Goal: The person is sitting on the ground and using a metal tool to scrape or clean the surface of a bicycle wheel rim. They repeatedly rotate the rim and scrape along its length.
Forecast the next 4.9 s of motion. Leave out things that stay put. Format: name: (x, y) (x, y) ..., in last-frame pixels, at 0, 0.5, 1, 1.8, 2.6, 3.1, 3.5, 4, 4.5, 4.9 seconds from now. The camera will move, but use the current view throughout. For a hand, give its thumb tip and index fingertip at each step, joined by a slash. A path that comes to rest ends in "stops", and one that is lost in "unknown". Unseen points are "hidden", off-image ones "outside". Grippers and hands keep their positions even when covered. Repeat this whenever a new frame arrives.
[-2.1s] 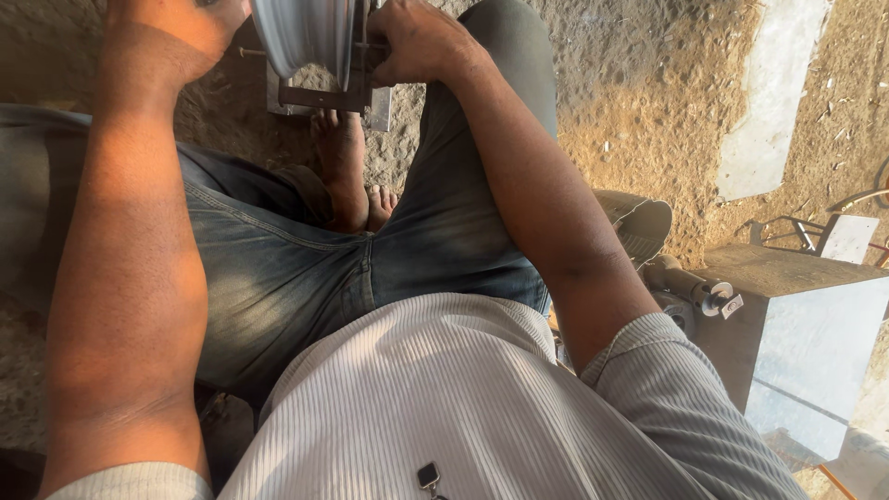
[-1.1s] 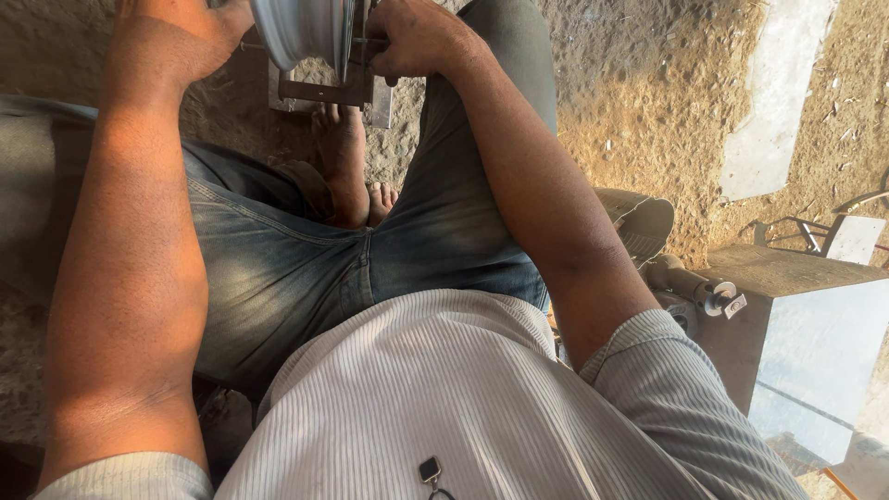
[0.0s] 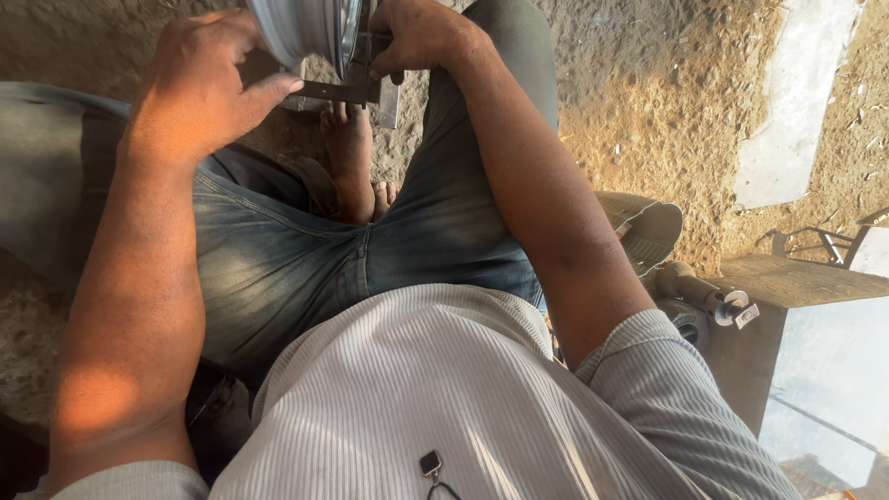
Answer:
left hand: (302, 82)/(274, 53) (300, 82)/(275, 59) (303, 86)/(277, 63) (303, 70)/(286, 67) (290, 66)/(255, 13) (291, 69)/(258, 21) (297, 65)/(270, 29) (292, 85)/(276, 68) (291, 65)/(280, 55) (287, 61)/(277, 46)

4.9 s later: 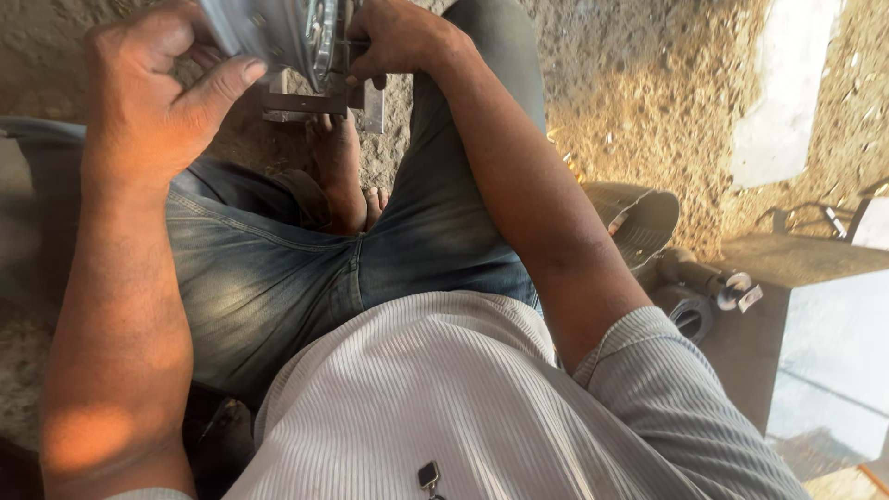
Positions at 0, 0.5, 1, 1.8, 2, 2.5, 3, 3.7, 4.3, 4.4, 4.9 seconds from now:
silver spoked wheel rim: (268, 33) (265, 22) outside outside outside outside outside outside outside outside outside
small metal spoke wrench: (356, 42) (352, 43) (353, 31) (334, 31) (333, 31) (347, 18) (342, 51) (362, 14) (349, 14) (344, 19) (343, 43)
left hand: (258, 72)/(247, 57) (266, 77)/(258, 68) (279, 68)/(271, 59) (267, 63)/(252, 2) (269, 66)/(265, 27) (268, 63)/(260, 43) (262, 53)/(258, 33) (265, 56)/outside (274, 69)/outside (272, 67)/(247, 1) (267, 57)/(254, 31)
right hand: (353, 77)/(356, 64) (361, 70)/(366, 49) (353, 43)/(342, 21) (286, 33)/(289, 26) (286, 38)/(286, 21) (319, 26)/(344, 38) (313, 51)/(337, 91) (339, 20)/(349, 21) (322, 18)/(331, 10) (315, 29)/(325, 17) (303, 46)/(326, 45)

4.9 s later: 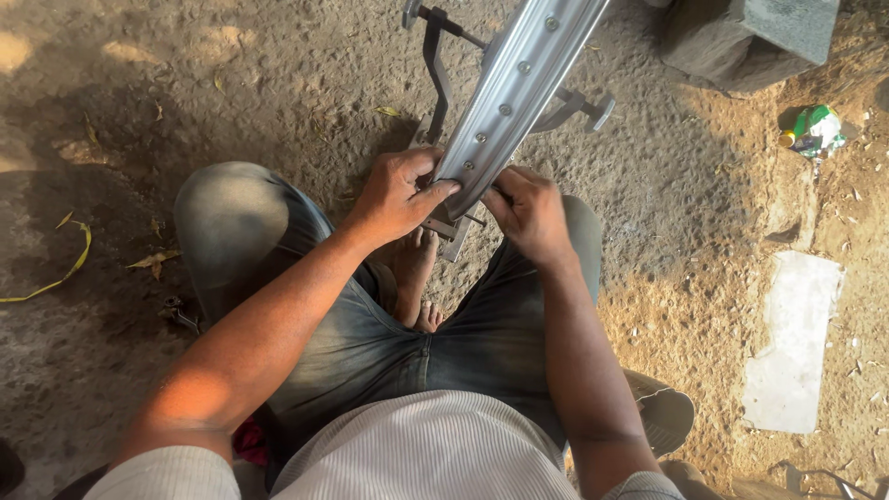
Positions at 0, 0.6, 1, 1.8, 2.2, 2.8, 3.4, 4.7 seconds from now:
silver spoked wheel rim: (517, 86) (531, 53) (537, 21) (537, 27) (509, 97) (471, 140) (511, 74) (529, 53)
small metal spoke wrench: (500, 192) (500, 187) (500, 183) (499, 185) (506, 181) (518, 174) (495, 188) (501, 180)
left hand: (454, 186)/(452, 170) (453, 185)/(439, 169) (446, 192)/(443, 160) (448, 185)/(443, 159) (452, 191)/(442, 161) (443, 192)/(436, 186) (440, 191)/(433, 167) (441, 189)/(437, 176)
right hand: (476, 186)/(486, 189) (473, 185)/(473, 181) (478, 181)/(497, 177) (480, 187)/(502, 191) (491, 180)/(509, 184) (495, 169)/(512, 165) (474, 188)/(491, 187) (476, 182)/(464, 199)

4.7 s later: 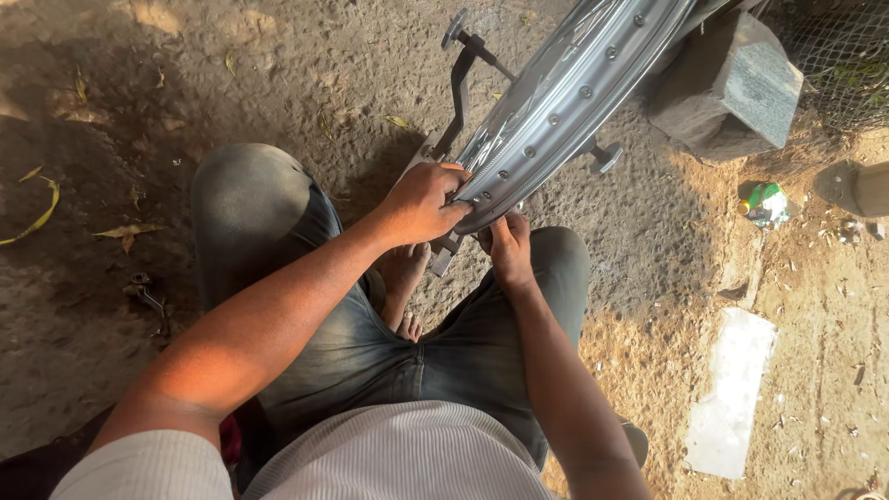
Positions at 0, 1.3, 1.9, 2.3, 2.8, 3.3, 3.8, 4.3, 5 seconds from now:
silver spoked wheel rim: (571, 100) (534, 120) (537, 108) (487, 163) (480, 168) (536, 133) (556, 91) (550, 98) (546, 117)
small metal spoke wrench: (517, 208) hidden (516, 207) (500, 214) (521, 205) (526, 208) (524, 209) (503, 211) (521, 202)
left hand: (466, 208)/(464, 195) (461, 209)/(470, 192) (459, 215)/(462, 201) (460, 208)/(464, 195) (456, 207)/(465, 183) (465, 207)/(474, 177) (462, 202)/(470, 177) (463, 202)/(470, 177) (464, 207)/(472, 188)
right hand: (493, 207)/(478, 221) (471, 215)/(455, 237) (496, 215)/(509, 181) (481, 214)/(511, 224) (514, 202)/(521, 201) (514, 203)/(522, 199) (504, 198)/(511, 195) (479, 203)/(493, 210) (471, 208)/(466, 209)

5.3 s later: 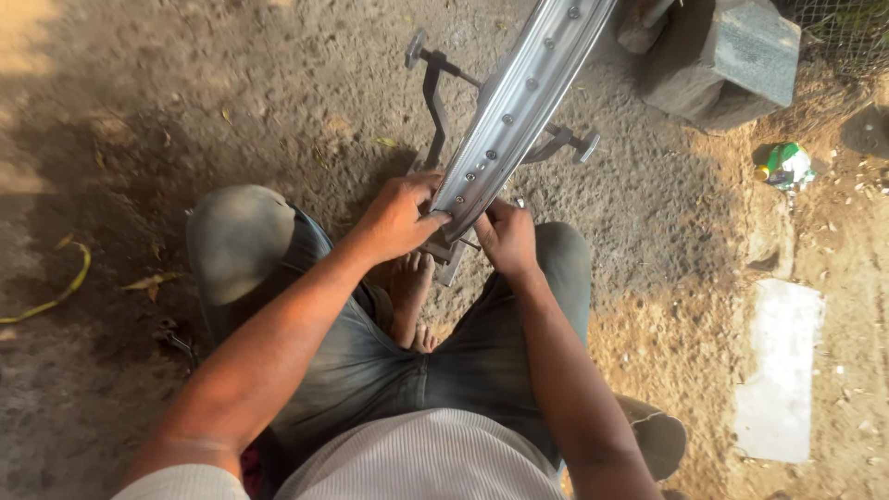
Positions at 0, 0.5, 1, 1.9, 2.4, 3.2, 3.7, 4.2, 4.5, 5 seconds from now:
silver spoked wheel rim: (522, 100) (521, 107) (525, 105) (527, 91) (541, 94) (513, 56) (474, 99) (466, 109) stops
small metal spoke wrench: (515, 203) (495, 217) (499, 213) (507, 206) (527, 204) (540, 152) (525, 150) (521, 171) (517, 196) (495, 205)
left hand: (449, 221)/(456, 192) (446, 218)/(454, 196) (450, 214)/(452, 196) (454, 209)/(442, 195) (474, 193)/(433, 202) (479, 124)/(478, 104) (495, 15)/(488, 19) (392, 218)/(397, 200) (398, 199)/(406, 193) (399, 195)/(403, 189)
right hand: (472, 213)/(485, 223) (480, 219)/(487, 214) (471, 215)/(484, 201) (507, 225)/(512, 231) (560, 167)/(566, 140) (531, 150)/(550, 107) (522, 153)/(537, 111) (518, 161)/(529, 127) (503, 194)/(503, 182) (487, 208)/(489, 202)

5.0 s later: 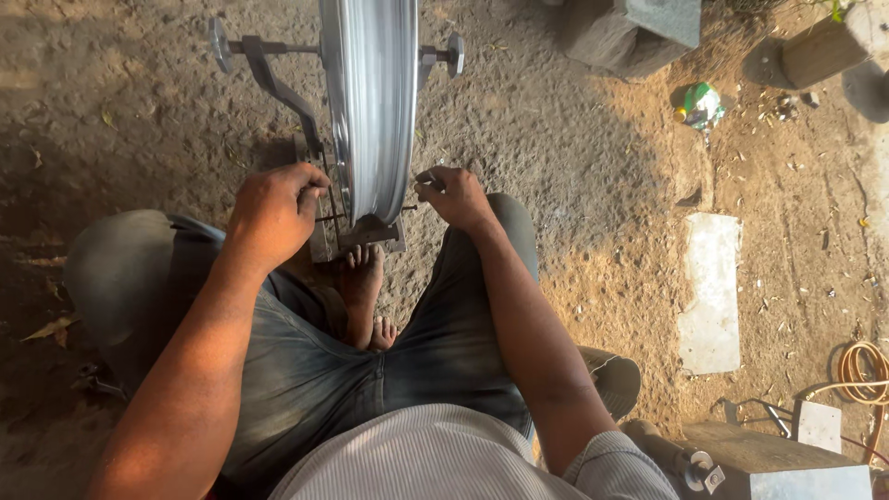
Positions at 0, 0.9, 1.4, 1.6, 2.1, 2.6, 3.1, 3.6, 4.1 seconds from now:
silver spoked wheel rim: (371, 90) (371, 90) (375, 180) (371, 185) (368, 179) (369, 181) (383, 183) (404, 155) (404, 155)
small metal spoke wrench: (428, 181) (429, 173) (433, 174) (431, 178) (424, 177) (424, 179) (413, 189) (398, 162) hidden
left hand: (319, 190)/(321, 182) (324, 193)/(328, 184) (351, 233)/(340, 200) (366, 223)/(340, 199) (361, 209)/(337, 175) (364, 214)/(341, 199) (364, 233)/(355, 211) (329, 204)/(336, 189) (340, 206)/(346, 186)
right hand: (419, 186)/(421, 179) (421, 183)/(423, 179) (417, 183)/(421, 179) (417, 186)/(421, 180) (415, 186)/(418, 180) (413, 184)/(417, 182) (411, 203)/(410, 180) (413, 198)/(408, 186) (399, 221)/(408, 198)

